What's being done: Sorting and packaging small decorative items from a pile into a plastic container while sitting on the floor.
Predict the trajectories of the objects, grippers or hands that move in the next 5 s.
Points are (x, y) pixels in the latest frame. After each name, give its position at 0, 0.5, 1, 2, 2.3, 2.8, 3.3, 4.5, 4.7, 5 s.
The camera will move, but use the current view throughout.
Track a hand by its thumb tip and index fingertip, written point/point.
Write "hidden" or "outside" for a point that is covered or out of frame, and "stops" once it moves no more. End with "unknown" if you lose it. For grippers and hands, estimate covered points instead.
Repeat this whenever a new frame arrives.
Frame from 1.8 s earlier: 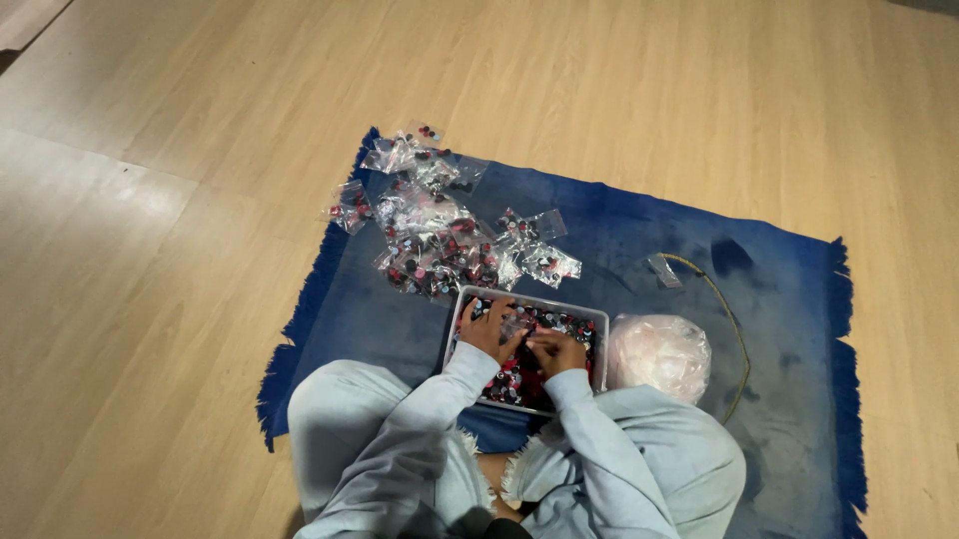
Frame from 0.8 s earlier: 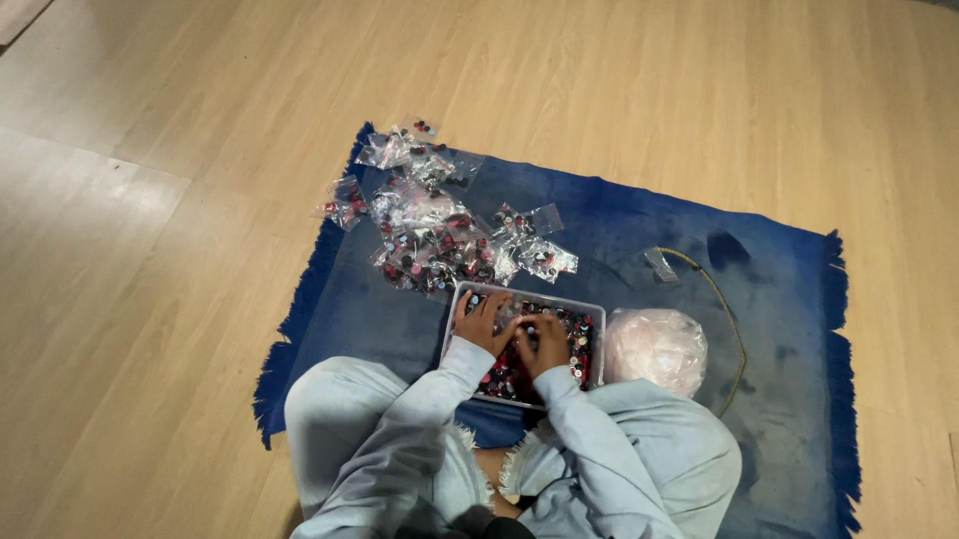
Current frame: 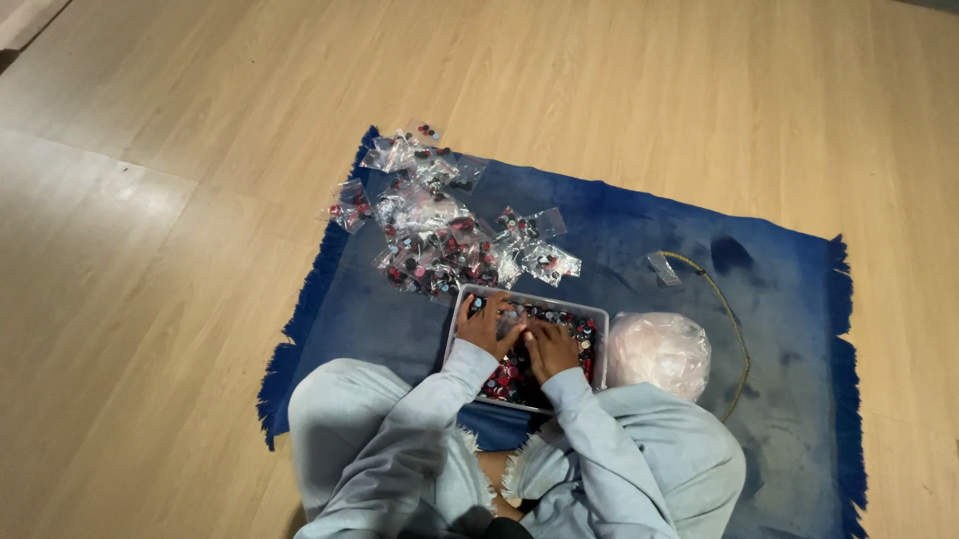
left hand: (523, 327)/(508, 297) (524, 344)/(520, 308) (524, 330)/(510, 300) (524, 348)/(525, 309) (532, 334)/(527, 312) (525, 321)/(512, 303) (525, 321)/(511, 301) (517, 341)/(520, 303) (523, 329)/(512, 298) (521, 315)/(500, 287)
right hand: (525, 336)/(527, 327) (522, 333)/(522, 301) (522, 344)/(530, 317) (526, 327)/(522, 308) (543, 322)/(547, 297) (513, 371)/(513, 361) (523, 355)/(523, 346) (526, 327)/(530, 324) (545, 320)/(543, 312) (480, 387)/(487, 354)

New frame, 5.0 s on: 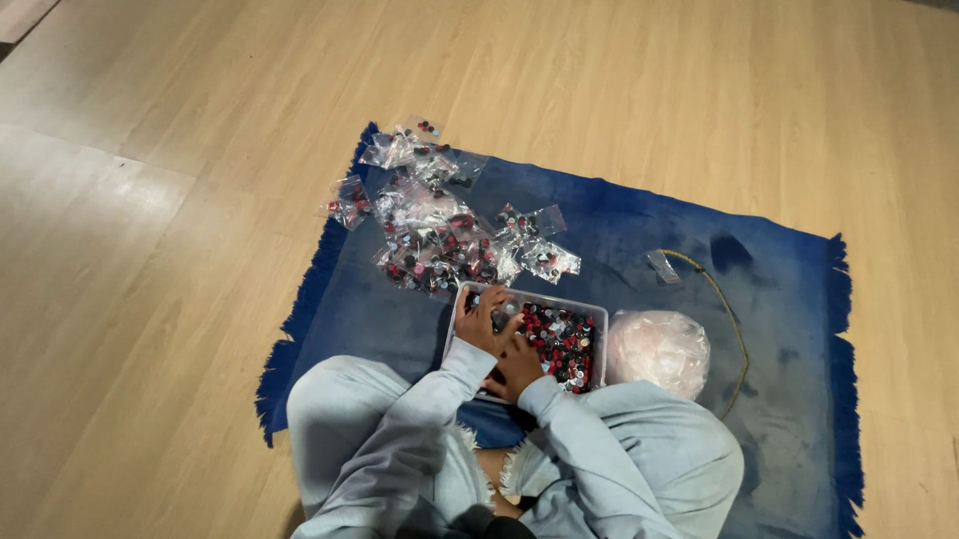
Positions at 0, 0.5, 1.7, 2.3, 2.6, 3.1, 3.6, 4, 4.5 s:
left hand: (522, 313)/(502, 286) (524, 315)/(504, 288) (524, 334)/(514, 297) (523, 319)/(511, 293) (523, 320)/(510, 292) (526, 328)/(510, 294) (519, 342)/(519, 303) (520, 316)/(501, 285) (522, 316)/(505, 287)
right hand: (481, 385)/(488, 352) (520, 355)/(523, 350) (545, 313)/(545, 309) (509, 347)/(514, 344) (521, 346)/(519, 330) (543, 323)/(538, 297) (527, 329)/(519, 301) (490, 359)/(489, 335) (525, 361)/(532, 357)

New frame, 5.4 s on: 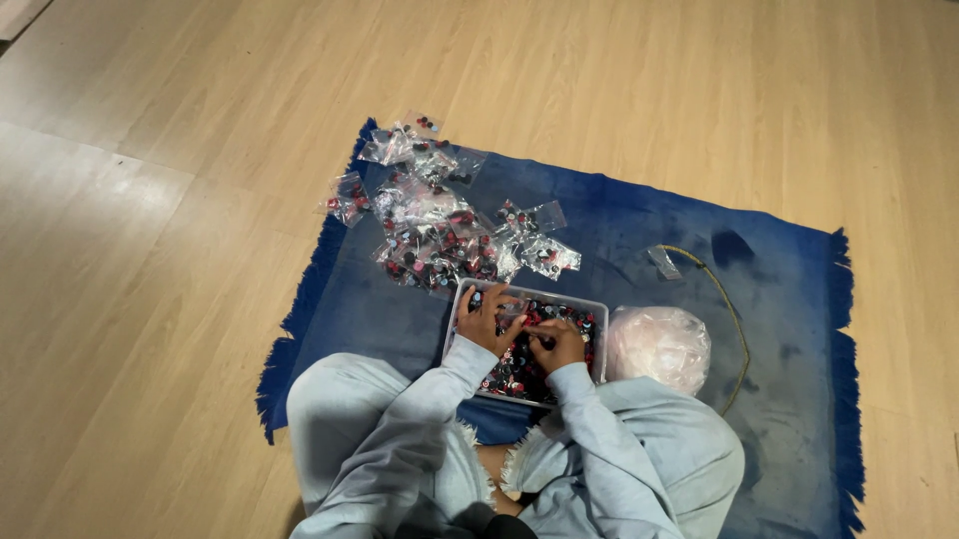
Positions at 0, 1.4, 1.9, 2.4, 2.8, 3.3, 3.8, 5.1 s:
left hand: (524, 314)/(507, 285) (523, 322)/(508, 284) (522, 321)/(509, 286) (518, 313)/(504, 281) (524, 325)/(513, 290) (525, 330)/(517, 294) (520, 310)/(501, 277) (520, 336)/(517, 295)
right hand: (529, 338)/(526, 328) (553, 343)/(563, 351) (506, 354)/(514, 349) (522, 340)/(516, 331) (535, 317)/(536, 313) (536, 310)/(535, 302) (478, 383)/(487, 366) (529, 315)/(534, 311)

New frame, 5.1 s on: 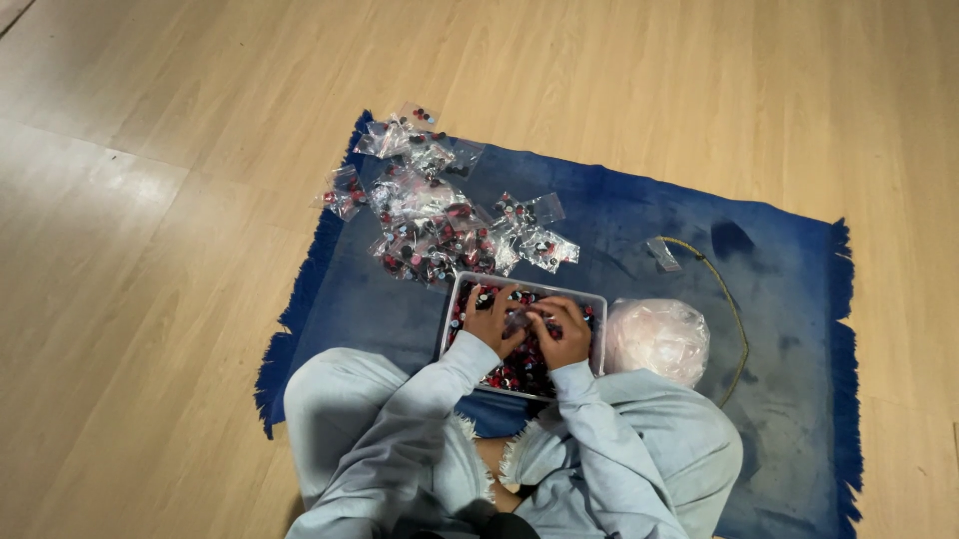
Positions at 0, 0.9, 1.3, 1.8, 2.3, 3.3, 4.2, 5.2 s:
small clear plastic bag: (515, 320) (507, 304) (499, 305) (488, 298) (490, 300) (517, 304) (509, 308) (498, 299)
left hand: (519, 330)/(516, 289) (518, 309)/(505, 273) (512, 304)/(495, 269) (501, 296)/(478, 263) (502, 298)/(480, 266) (523, 309)/(513, 274) (518, 310)/(505, 272) (508, 299)/(495, 267)
right hand: (528, 310)/(533, 305) (537, 333)/(531, 327) (500, 364)/(497, 344) (537, 325)/(536, 324) (508, 332)/(504, 320) (537, 288)/(539, 286) (522, 323)/(535, 328) (516, 315)/(519, 290)

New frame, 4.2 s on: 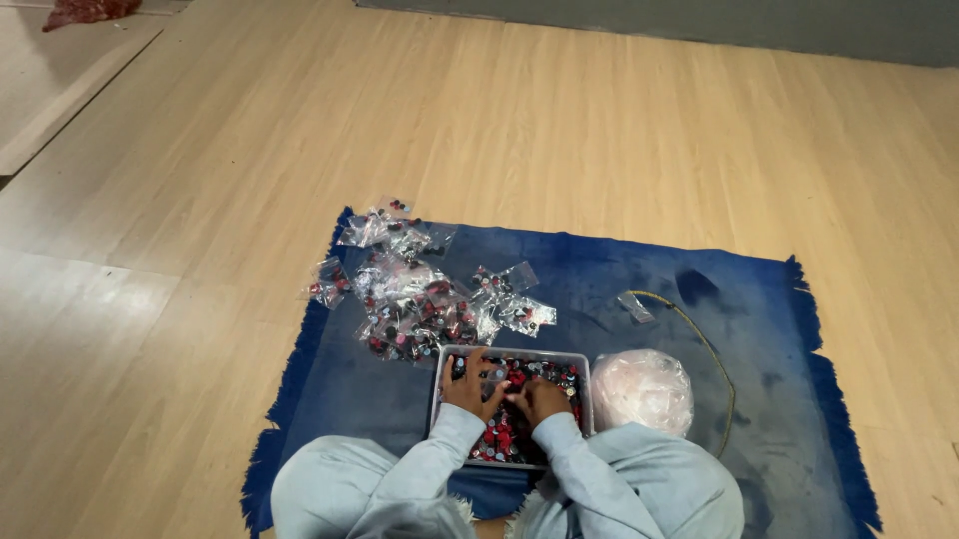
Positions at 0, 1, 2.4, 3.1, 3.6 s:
left hand: (502, 384)/(485, 348) (491, 374)/(475, 345) (504, 389)/(490, 351) (507, 410)/(505, 359) (507, 392)/(493, 352)
right hand: (510, 397)/(523, 400) (502, 389)/(502, 364) (517, 397)/(519, 396) (512, 383)/(512, 378) (528, 377)/(535, 373)

